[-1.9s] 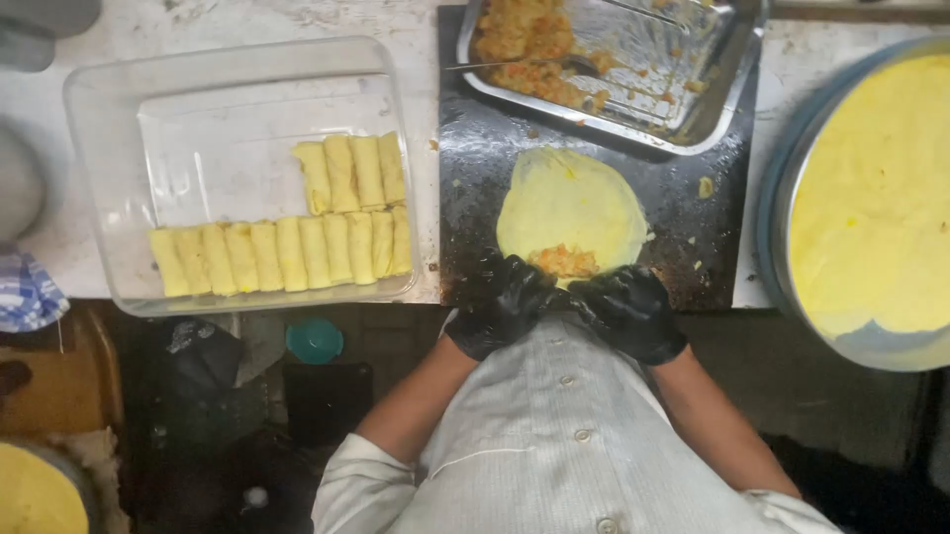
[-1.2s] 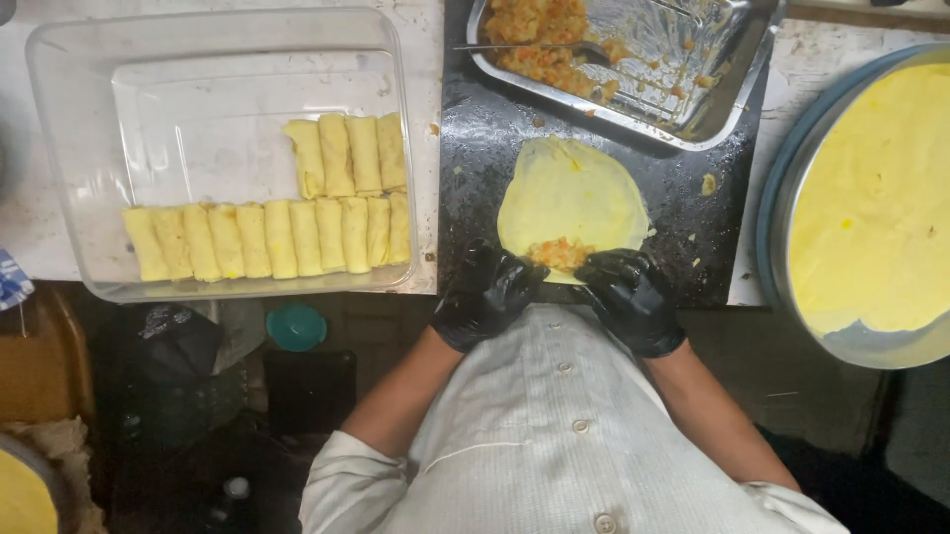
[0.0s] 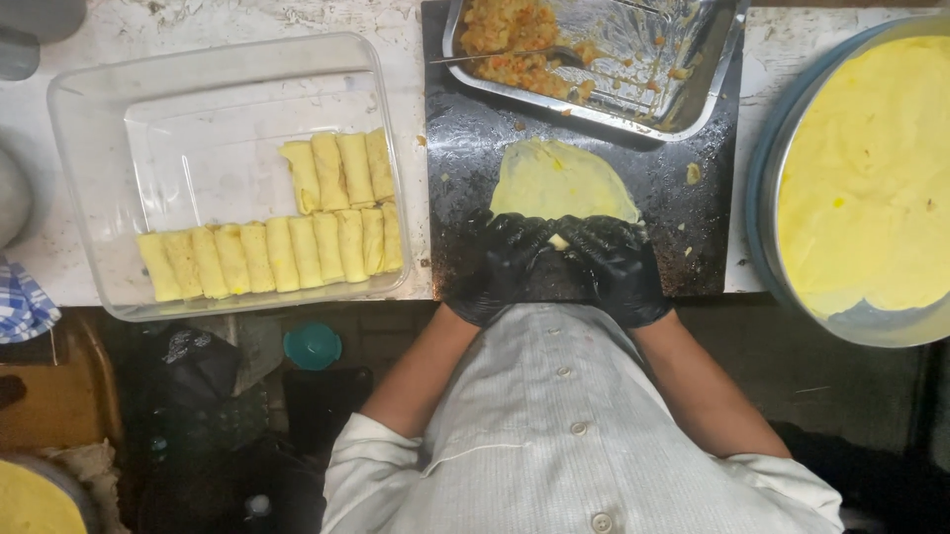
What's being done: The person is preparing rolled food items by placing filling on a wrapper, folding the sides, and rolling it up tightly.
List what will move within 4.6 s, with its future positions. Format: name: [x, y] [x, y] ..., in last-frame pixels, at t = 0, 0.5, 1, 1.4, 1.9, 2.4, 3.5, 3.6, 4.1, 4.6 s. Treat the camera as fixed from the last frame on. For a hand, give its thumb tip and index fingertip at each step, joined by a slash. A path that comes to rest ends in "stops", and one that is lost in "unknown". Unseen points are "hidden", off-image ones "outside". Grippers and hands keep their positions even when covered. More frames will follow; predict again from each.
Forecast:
left hand: [545, 246]/[552, 228] [500, 259]/[505, 232] [523, 248]/[532, 221] [547, 249]/[550, 223] [547, 263]/[551, 234] [552, 267]/[555, 250] [549, 261]/[557, 226] [554, 246]/[555, 212] [548, 231]/[528, 168] [553, 227]/[555, 200]
right hand: [580, 245]/[563, 232] [619, 250]/[620, 234] [558, 284]/[569, 260] [560, 269]/[559, 248] [554, 260]/[552, 230] [551, 251]/[556, 219] [560, 248]/[561, 222] [555, 246]/[559, 217] [583, 229]/[630, 189] [574, 234]/[581, 208]

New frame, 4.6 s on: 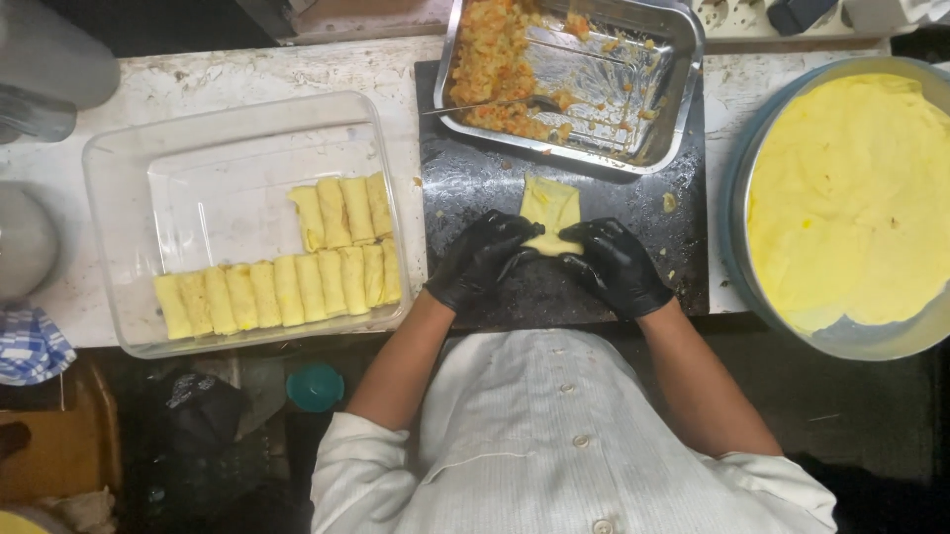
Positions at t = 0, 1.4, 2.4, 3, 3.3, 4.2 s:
yellow wrapper with filling: [551, 220] [550, 202] [542, 189] [550, 278] [455, 297] [258, 241]
left hand: [541, 255]/[542, 231] [541, 218]/[537, 187] [538, 210]/[539, 170] [542, 295]/[532, 260] [416, 345]/[388, 313] [121, 298]/[106, 268]
right hand: [561, 261]/[566, 236] [556, 218]/[559, 191] [548, 213]/[550, 180] [522, 286]/[510, 254] [437, 316]/[415, 276] [240, 225]/[199, 249]

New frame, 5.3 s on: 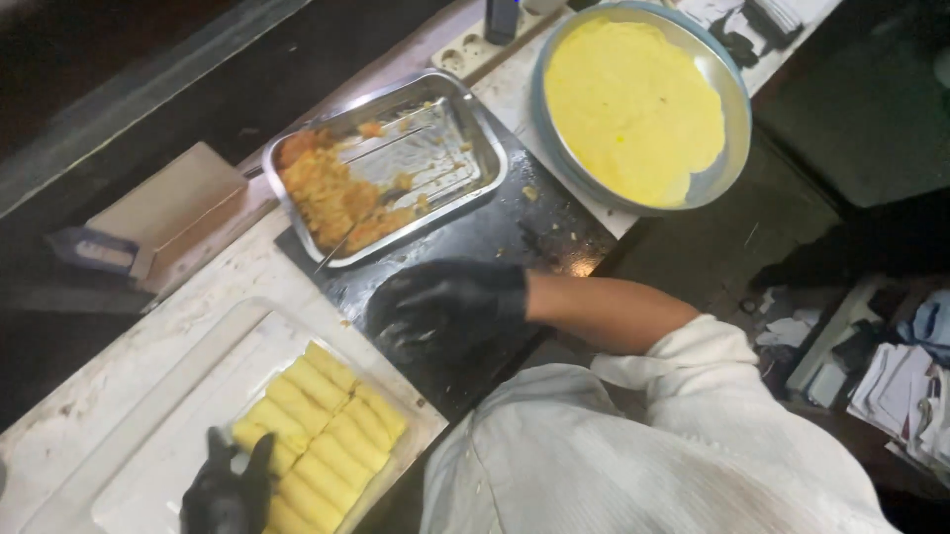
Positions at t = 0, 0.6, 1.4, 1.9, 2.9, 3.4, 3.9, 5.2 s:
yellow wrapper with filling: hidden hidden [679, 121] [686, 110] [777, 80] [528, 315] [492, 293] [479, 299]
left hand: [262, 435]/[206, 428] [634, 136]/[618, 115] [627, 118]/[615, 100] [635, 131]/[627, 127] [710, 115]/[700, 94] [475, 273]/[459, 258] [474, 229]/[474, 218] [484, 357]/[468, 332]
right hand: [398, 317]/[376, 314] [669, 108]/[652, 95] [625, 119]/[619, 115] [653, 122]/[622, 102] [778, 81]/[750, 61] [536, 292]/[514, 268] [520, 259]/[516, 237] [368, 201]/[341, 207]

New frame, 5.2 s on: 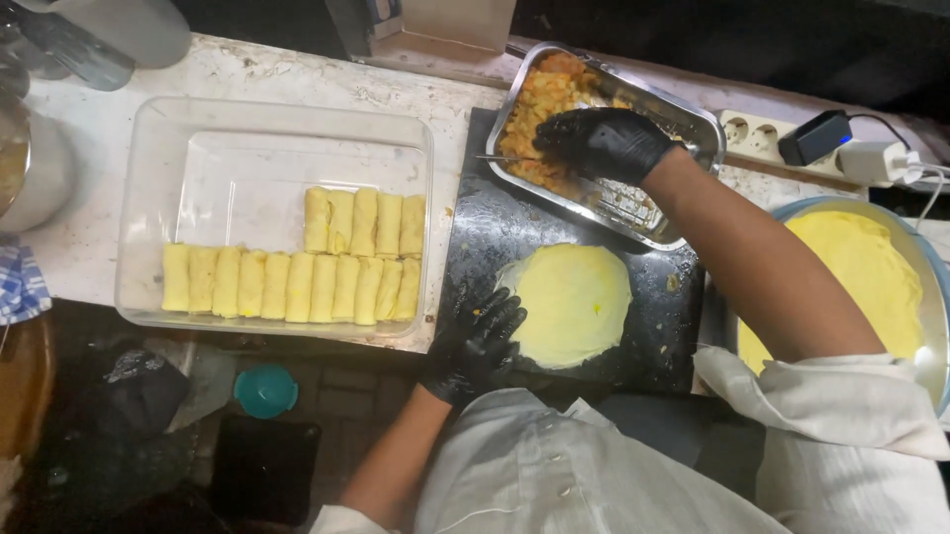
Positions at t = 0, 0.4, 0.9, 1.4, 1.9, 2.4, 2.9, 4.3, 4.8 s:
portion of orange vegetable filling: hidden hidden [647, 221] [602, 278] [559, 332] [566, 337] [564, 334] hidden [563, 339]
left hand: [513, 346]/[524, 316] [521, 344]/[533, 312] [524, 338]/[532, 314] [549, 343]/[555, 323] [553, 351]/[560, 313] [558, 353]/[570, 332] [552, 355]/[559, 318] [578, 362]/[590, 340] [550, 350]/[561, 319]
right hand: [566, 154]/[544, 137] [611, 159]/[593, 144] [639, 252]/[645, 209] [552, 340]/[547, 322] [559, 352]/[575, 326] [578, 360]/[585, 340] [570, 363]/[590, 343] [592, 352]/[602, 336] [692, 228]/[698, 209]

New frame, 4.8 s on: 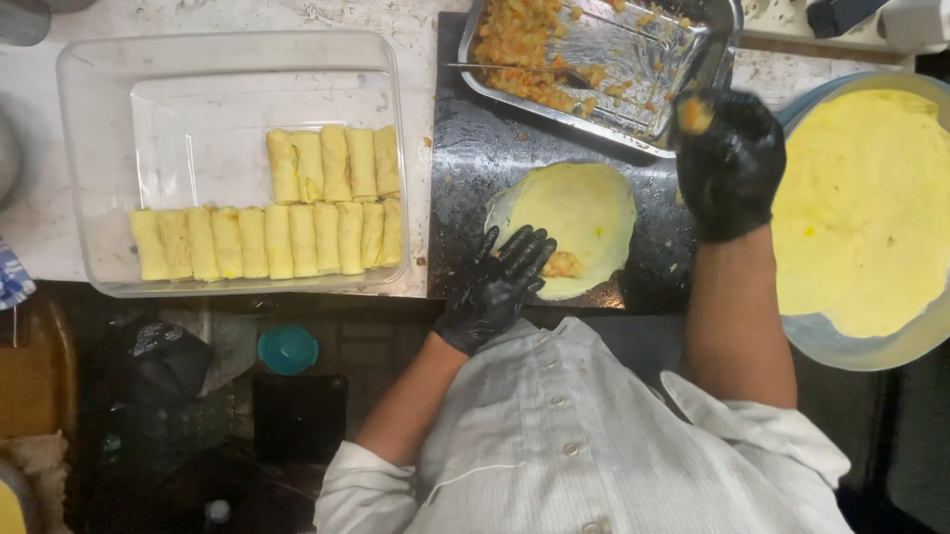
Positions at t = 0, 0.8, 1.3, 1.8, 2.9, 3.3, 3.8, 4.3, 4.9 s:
left hand: [545, 279]/[554, 244] [535, 281]/[541, 260] [544, 288]/[538, 265] [546, 241]/[551, 225] [512, 259]/[512, 232] [537, 250]/[516, 236] [549, 250]/[559, 229] [546, 280]/[557, 251] [547, 265]/[548, 233]
right hand: [698, 122]/[705, 99] [581, 292]/[584, 271] [568, 280]/[576, 268] [581, 246]/[581, 224] [600, 277]/[605, 263] [607, 262]/[618, 250] [572, 286]/[577, 270] [566, 285]/[568, 244] [556, 264]/[562, 227]

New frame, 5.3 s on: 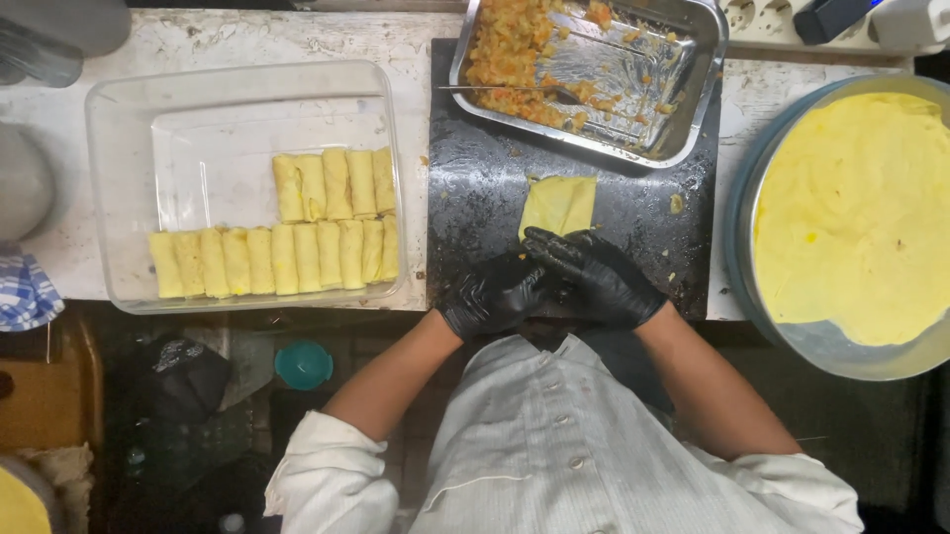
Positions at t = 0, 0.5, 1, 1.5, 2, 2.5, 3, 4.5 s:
left hand: [557, 274]/[552, 254] [557, 301]/[558, 262] [517, 280]/[505, 244] [519, 267]/[535, 241] [544, 261]/[552, 235] [552, 238]/[558, 219] [571, 228]/[557, 211] [560, 243]/[556, 209]
right hand: [537, 285]/[525, 241] [546, 284]/[539, 235] [548, 283]/[553, 233] [549, 286]/[556, 237] [558, 259]/[560, 223] [580, 250]/[616, 213] [567, 267]/[589, 207] [581, 274]/[604, 234]

